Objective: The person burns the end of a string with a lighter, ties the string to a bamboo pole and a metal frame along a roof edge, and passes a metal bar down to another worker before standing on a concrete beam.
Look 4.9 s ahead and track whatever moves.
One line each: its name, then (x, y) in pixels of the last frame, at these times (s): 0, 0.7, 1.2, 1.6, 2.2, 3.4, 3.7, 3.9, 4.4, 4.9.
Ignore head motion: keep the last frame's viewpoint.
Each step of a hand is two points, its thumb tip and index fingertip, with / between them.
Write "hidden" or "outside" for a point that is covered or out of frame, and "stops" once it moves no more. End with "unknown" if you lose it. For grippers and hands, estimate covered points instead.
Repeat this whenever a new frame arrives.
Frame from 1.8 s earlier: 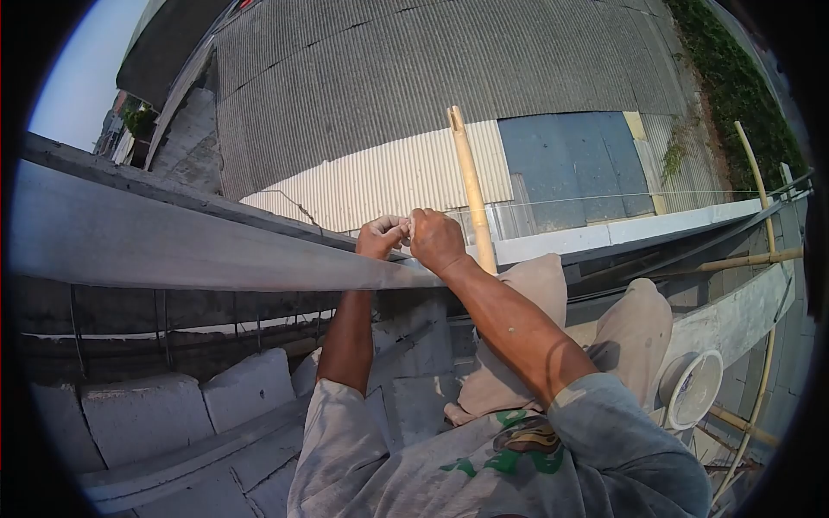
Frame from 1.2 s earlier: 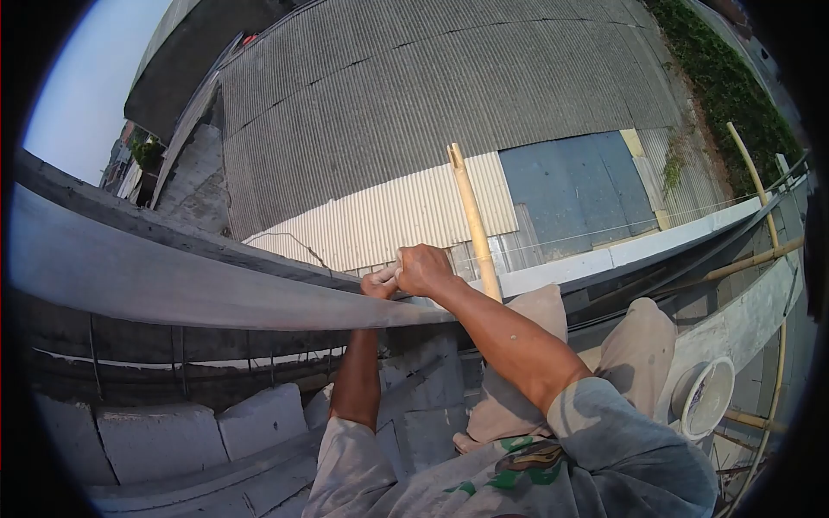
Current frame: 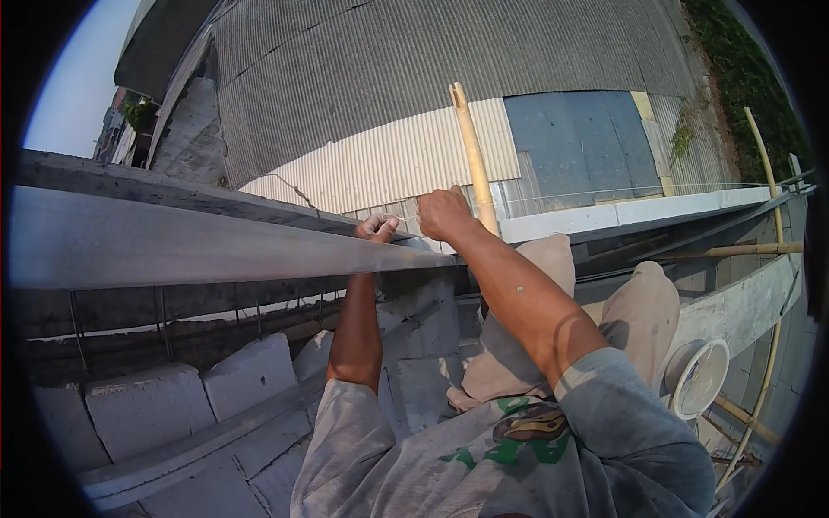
left hand: (395, 217)/(394, 223) (403, 254)/(400, 245) (411, 247)/(409, 239) (412, 250)/(410, 243) (421, 253)/(416, 248) (414, 265)/(410, 265) (417, 271)/(410, 271) (420, 270)/(417, 270) (432, 272)/(429, 269) (436, 273)/(429, 270)
right hand: (428, 217)/(428, 217) (426, 248)/(430, 244) (557, 252)/(559, 247) (610, 279)/(609, 269) (628, 280)/(625, 270) (553, 262)/(553, 259) (490, 272)/(493, 271) (460, 291)/(463, 289) (472, 274)/(468, 280) (470, 251)/(468, 249)

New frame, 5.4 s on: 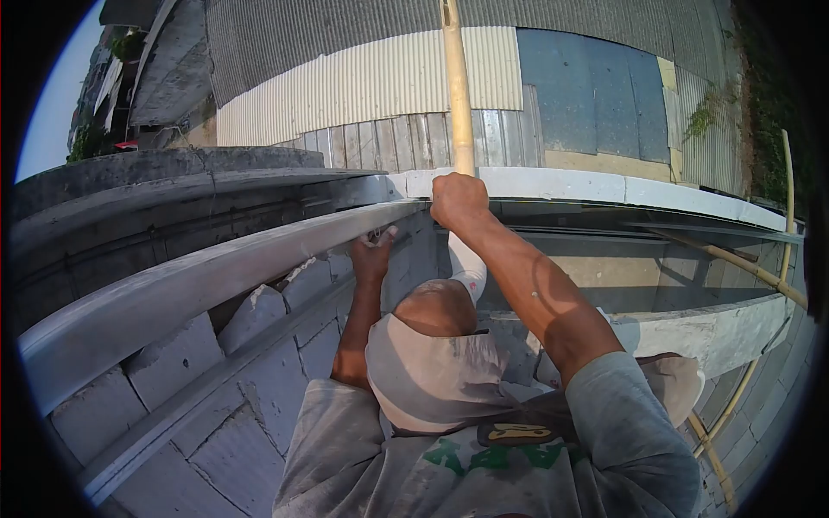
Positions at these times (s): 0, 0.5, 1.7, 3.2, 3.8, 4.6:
left hand: (394, 230)/(383, 219) (398, 227)/(382, 217) (397, 220)/(378, 214) (364, 216)/(357, 215) (381, 198)/(379, 195) (380, 230)/(377, 222)
right hand: (438, 201)/(444, 198) (437, 195)/(445, 193) (394, 172)/(393, 180) (388, 178)/(392, 165) (425, 208)/(429, 193) (409, 256)/(409, 243)

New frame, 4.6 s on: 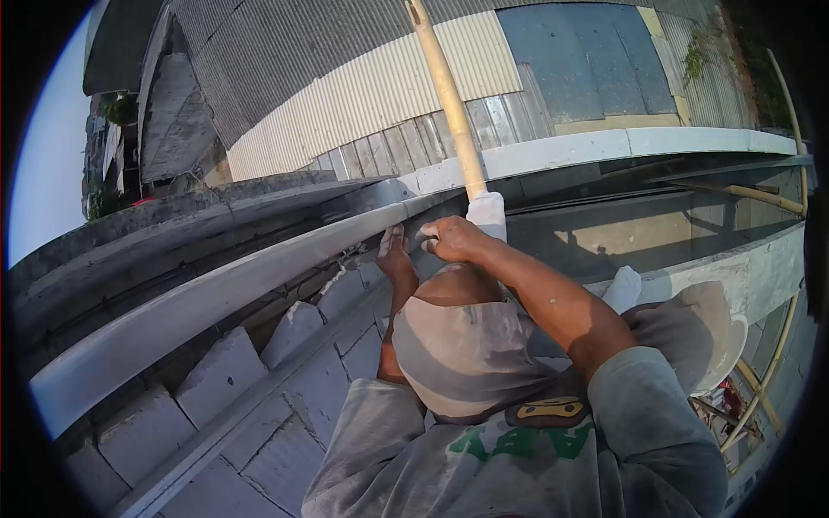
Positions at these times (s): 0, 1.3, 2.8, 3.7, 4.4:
left hand: (396, 229)/(393, 223) (412, 219)/(392, 212) (414, 219)/(396, 217) (406, 255)/(389, 247) (435, 285)/(438, 266)
right hand: (426, 247)/(424, 235) (425, 199)/(424, 193) (406, 221)/(401, 215) (494, 197)/(487, 181) (757, 370)/(760, 347)

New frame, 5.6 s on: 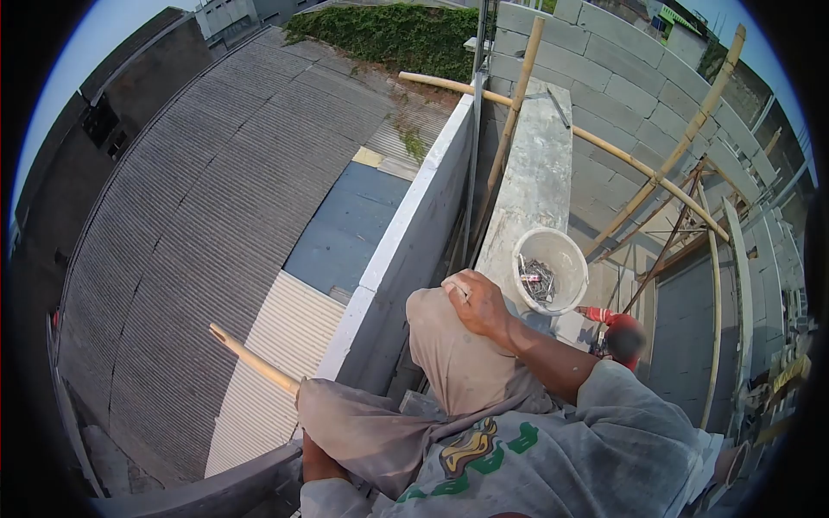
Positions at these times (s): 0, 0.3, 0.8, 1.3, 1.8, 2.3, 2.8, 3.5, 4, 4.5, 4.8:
white bucket of nails: (549, 271) (549, 271) (549, 271) (549, 271) (549, 271) (549, 271) (549, 271) (549, 271) (549, 271) (547, 273) (562, 284)
colorful lighter: (530, 278) (530, 278) (530, 278) (530, 278) (530, 278) (530, 278) (498, 296) (410, 341) (375, 361) (376, 364) (374, 356)
left hand: (314, 386)/(320, 381) (315, 390)/(320, 385) (303, 397)/(308, 391) (278, 395)/(274, 390) (244, 393)/(240, 385) (267, 369)/(255, 360) (282, 401)/(268, 397) (463, 313)/(450, 306) (388, 335)/(379, 327) (393, 339)/(381, 331) (368, 337)/(363, 327)
right hand: (452, 288)/(450, 286) (447, 287)/(445, 286) (449, 288)/(447, 287) (448, 288)/(446, 286) (460, 294)/(458, 290) (545, 271)/(545, 268) (527, 272)/(527, 272) (480, 330)/(479, 327) (534, 318)/(525, 329) (545, 305)/(544, 304) (578, 317)/(577, 314)

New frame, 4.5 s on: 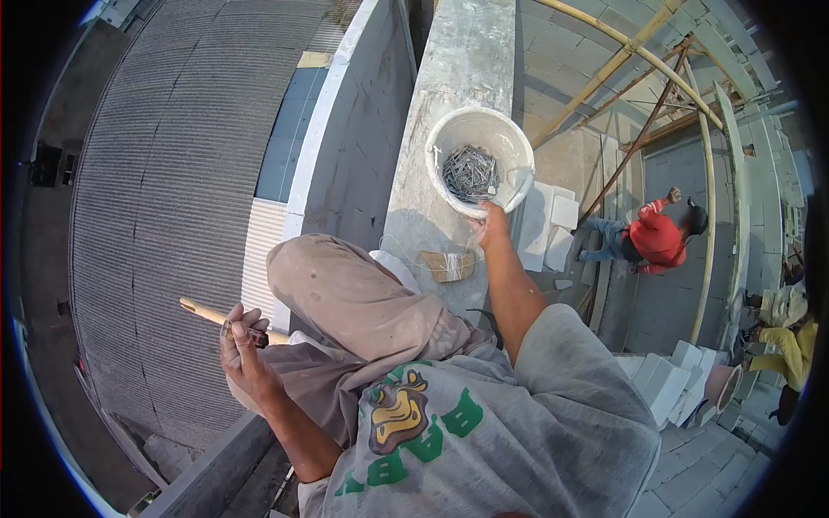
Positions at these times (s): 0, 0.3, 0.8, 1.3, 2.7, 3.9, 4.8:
white bucket of nails: (479, 162) (499, 178) (598, 359) (553, 415) (574, 452) stops
colorful lighter: (253, 337) (265, 317) (281, 294) hidden (278, 300) hidden hidden
flat wooden string winder: (447, 265) (447, 265) (447, 265) (447, 265) (603, 415) hidden hidden
left hand: (236, 325)/(240, 309) (218, 327)/(227, 307) (264, 269)/(282, 267) (267, 272)/(289, 272) (257, 286)/(279, 279) (236, 406)/(256, 404) (218, 373)/(237, 378)
right hand: (482, 202)/(483, 198) (523, 216)/(524, 210) (609, 391)/(609, 383) (582, 410)/(590, 405) (600, 434)/(603, 413) (387, 205)/(391, 194) (282, 242)/(296, 232)

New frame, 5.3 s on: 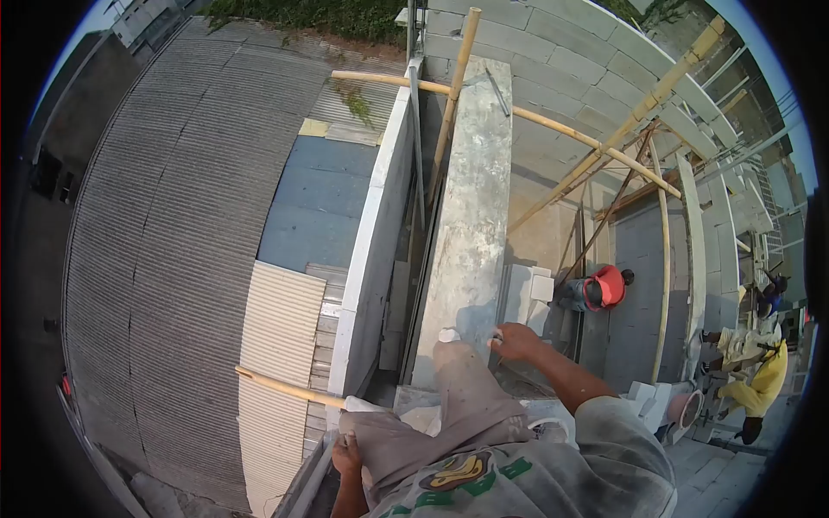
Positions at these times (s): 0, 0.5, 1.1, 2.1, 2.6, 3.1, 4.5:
left hand: (350, 432)/(348, 439) (363, 444)/(356, 444) (417, 374)/(411, 372) (416, 236)/(413, 249) (412, 127)/(412, 136) outside (502, 56)/(493, 61)
right hand: (489, 344)/(496, 332) (568, 333)/(569, 337) (591, 338)/(592, 344) (588, 259)/(590, 267) (592, 189)/(595, 203) (603, 129)/(607, 140) (558, 103)/(562, 115)

